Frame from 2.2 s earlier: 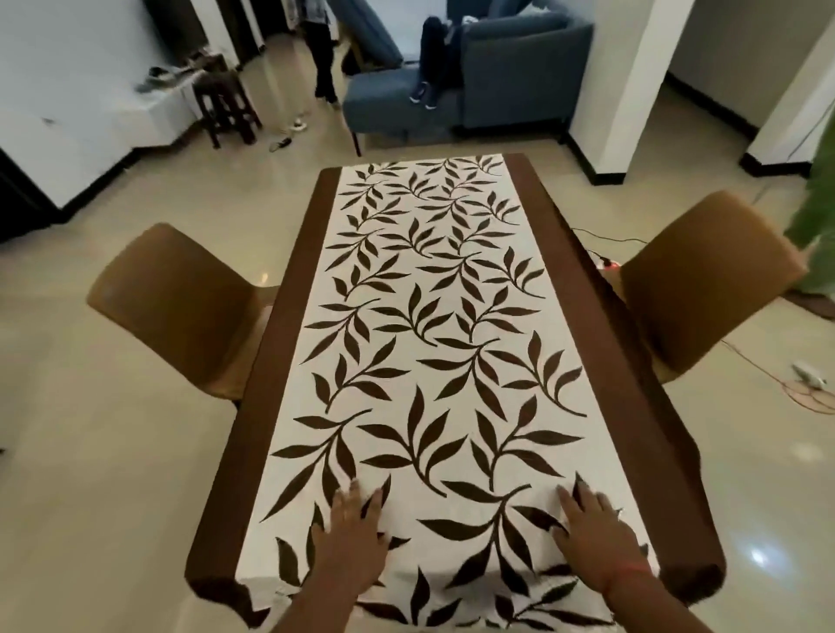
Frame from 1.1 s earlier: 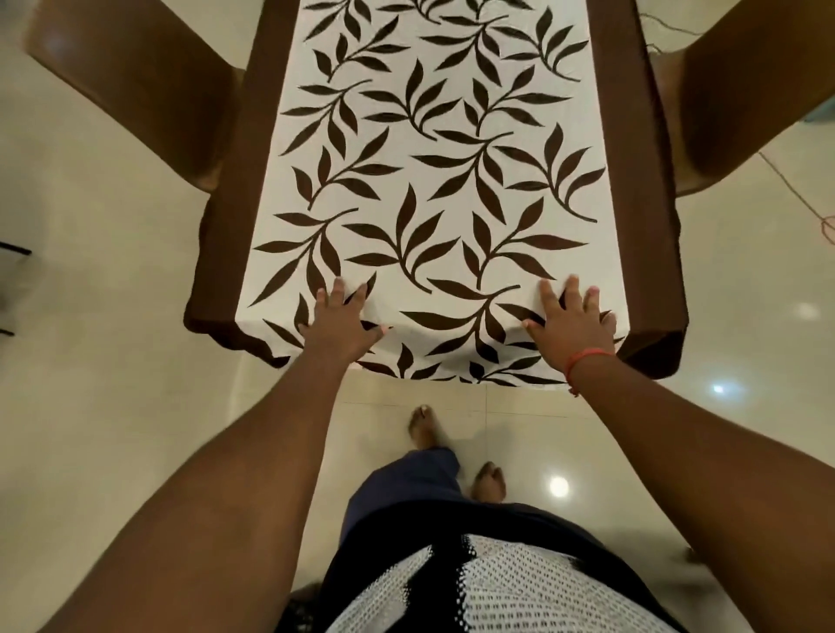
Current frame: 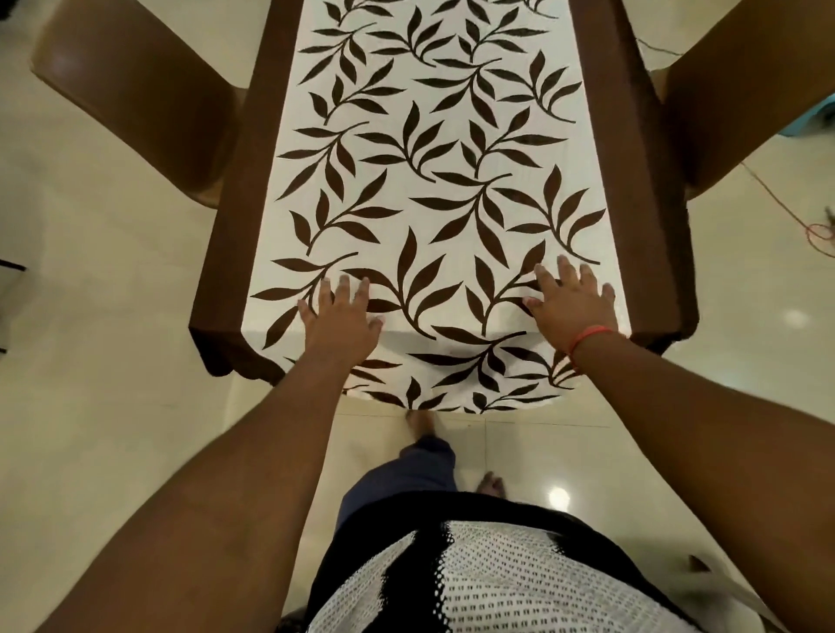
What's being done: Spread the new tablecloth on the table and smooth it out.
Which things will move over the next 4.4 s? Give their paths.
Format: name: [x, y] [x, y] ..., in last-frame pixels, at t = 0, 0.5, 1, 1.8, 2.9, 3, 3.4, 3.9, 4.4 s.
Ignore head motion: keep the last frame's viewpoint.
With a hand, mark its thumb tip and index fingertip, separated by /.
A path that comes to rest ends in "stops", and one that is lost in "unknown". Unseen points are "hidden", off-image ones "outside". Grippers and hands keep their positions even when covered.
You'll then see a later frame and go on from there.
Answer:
brown and white leaf-print tablecloth: [433, 131] [436, 148] [437, 155] [435, 145] [420, 125] [429, 117] stops
left hand: [380, 314]/[363, 275] [389, 309]/[368, 270] [386, 330]/[366, 289] [383, 346]/[366, 312] [450, 277]/[436, 261] [463, 274]/[445, 259] [549, 287]/[519, 275] [631, 365]/[588, 346] [795, 414]/[755, 450]
right hand: [531, 295]/[541, 263] [504, 297]/[522, 255] [507, 319]/[524, 277] [515, 337]/[528, 299] [571, 273]/[578, 268] [587, 256]/[587, 252] [620, 234]/[602, 229] [631, 292]/[606, 288] [702, 337]/[671, 345]

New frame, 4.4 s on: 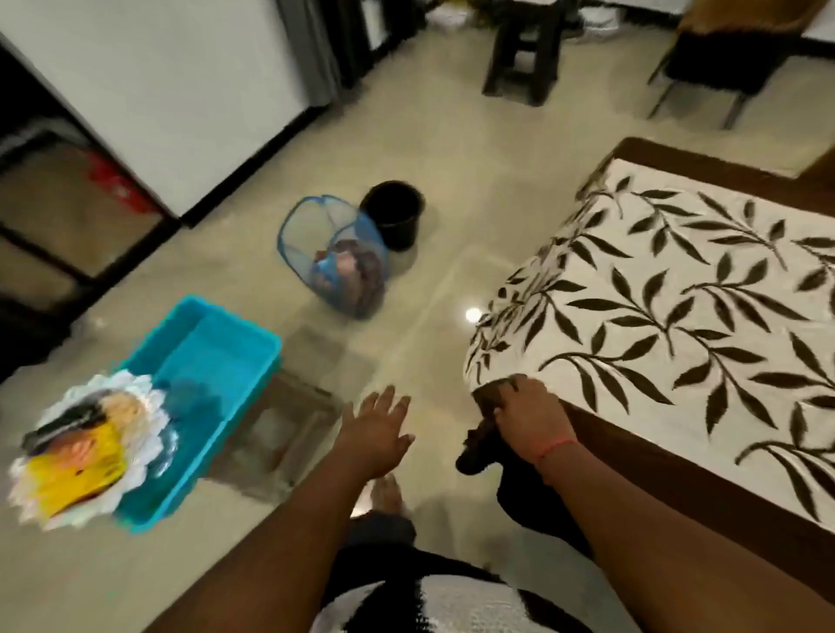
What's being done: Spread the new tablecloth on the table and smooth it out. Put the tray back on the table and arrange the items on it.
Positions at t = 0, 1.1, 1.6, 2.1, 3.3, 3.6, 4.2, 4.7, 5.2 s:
ornate silver tray: [89, 450] [89, 450] [101, 441] [74, 425] [591, 343] [761, 361] outside outside outside
left hand: [411, 432]/[405, 391] [35, 539]/[14, 540] [41, 487]/[36, 505] outside [476, 281]/[491, 278] [643, 282]/[654, 278] outside outside outside
right hand: [499, 409]/[500, 394] [150, 446]/[168, 424] [163, 413]/[175, 402] [141, 400]/[157, 386] [741, 441]/[771, 402] outside outside outside outside

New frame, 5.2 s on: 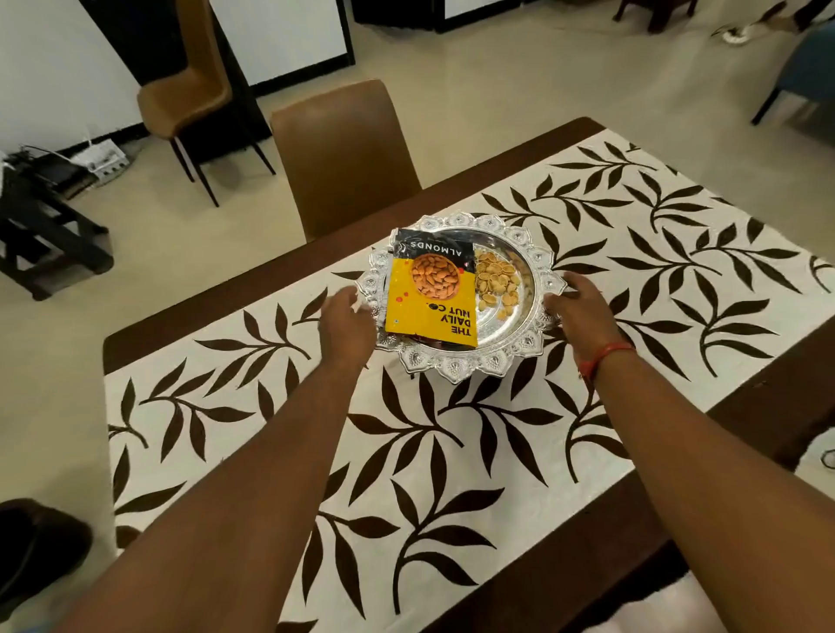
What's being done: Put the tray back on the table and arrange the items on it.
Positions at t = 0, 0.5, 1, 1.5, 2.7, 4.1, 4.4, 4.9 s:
yellow and black almond packet: [433, 287] [428, 280] [436, 230] [272, 260] [315, 440] [332, 421] stops
white packet with red trim: hidden hidden hidden hidden [251, 463] [256, 444] stops
handful of nut shells: [497, 281] [497, 281] [497, 281] [497, 281] [497, 281] [468, 276] [439, 285] [464, 275]
left hand: [362, 305]/[360, 291] [404, 290]/[389, 304] [412, 260]/[408, 262] [260, 293]/[248, 293] [234, 474]/[230, 477] [436, 280]/[438, 275] [410, 261]/[444, 272] [375, 274]/[392, 283]
right hand: [546, 299]/[552, 275] [413, 339]/[429, 305] [425, 311]/[432, 261] [337, 274]/[347, 247] [367, 431]/[371, 407] [481, 295]/[470, 282] [438, 278]/[426, 276] [449, 297]/[457, 275]

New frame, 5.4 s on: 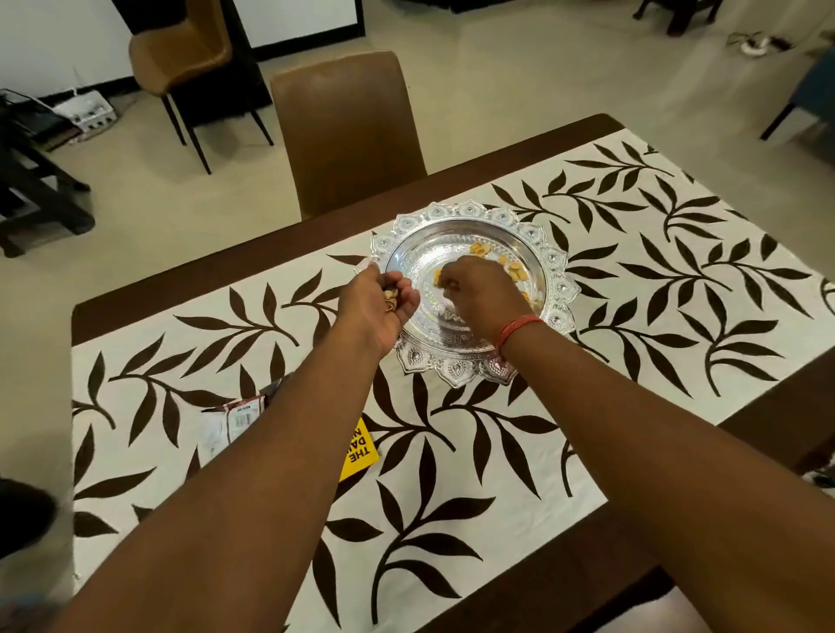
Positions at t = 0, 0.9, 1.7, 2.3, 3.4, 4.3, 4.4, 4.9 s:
handful of nut shells: [391, 299] [392, 299] [399, 309] [382, 314] [396, 316] [406, 322] [403, 313] [388, 316]
left hand: [375, 266]/[401, 279] [378, 276]/[397, 285] [388, 285]/[413, 292] [374, 291]/[397, 297] [390, 292]/[411, 302] [403, 288]/[421, 290] [398, 288]/[418, 293] [385, 294]/[404, 303]
right hand: [450, 291]/[442, 287] [464, 316]/[452, 304] [452, 244]/[442, 245] [459, 325]/[441, 318] [482, 306]/[498, 288] [410, 299]/[397, 297] [417, 281]/[406, 281] [453, 335]/[441, 317]

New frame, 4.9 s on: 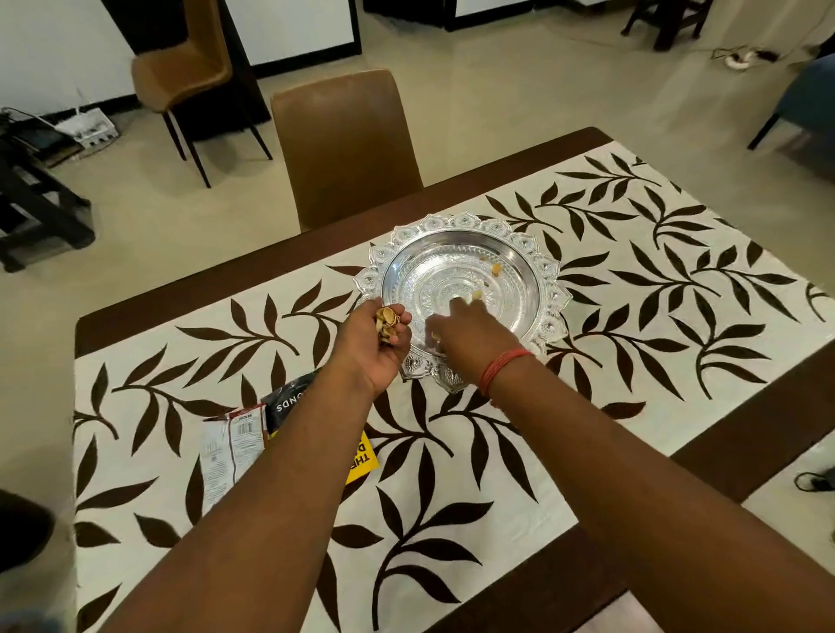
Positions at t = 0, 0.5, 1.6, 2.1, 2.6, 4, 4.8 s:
left hand: [383, 303]/[401, 311] [382, 302]/[402, 311] [378, 304]/[396, 313] [375, 304]/[393, 312] [383, 297]/[400, 294] [371, 305]/[385, 310] [373, 305]/[390, 308]
right hand: [450, 341]/[437, 324] [444, 329]/[438, 327] [415, 350]/[423, 348] [417, 337]/[410, 331] [391, 294]/[371, 302] [418, 348]/[415, 349] [425, 249]/[414, 251]

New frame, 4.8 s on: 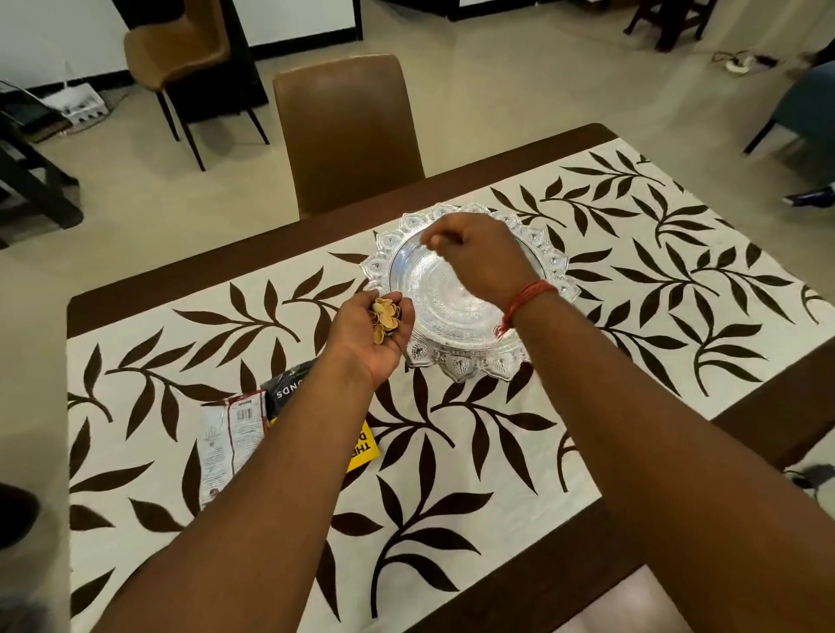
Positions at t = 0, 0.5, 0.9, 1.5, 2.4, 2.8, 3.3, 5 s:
handful of nut shells: [384, 318] [389, 323] [393, 323] [392, 324] [366, 337] [54, 504] outside outside
left hand: [381, 292]/[399, 296] [386, 295]/[404, 301] [388, 296]/[407, 301] [389, 297]/[405, 301] [367, 307]/[380, 303] [48, 477]/[69, 453] outside outside
right hand: [437, 237]/[424, 238] [506, 275]/[496, 270] [457, 339]/[452, 336] [446, 350]/[436, 341] [362, 307]/[361, 289] [44, 457]/[42, 431] outside outside

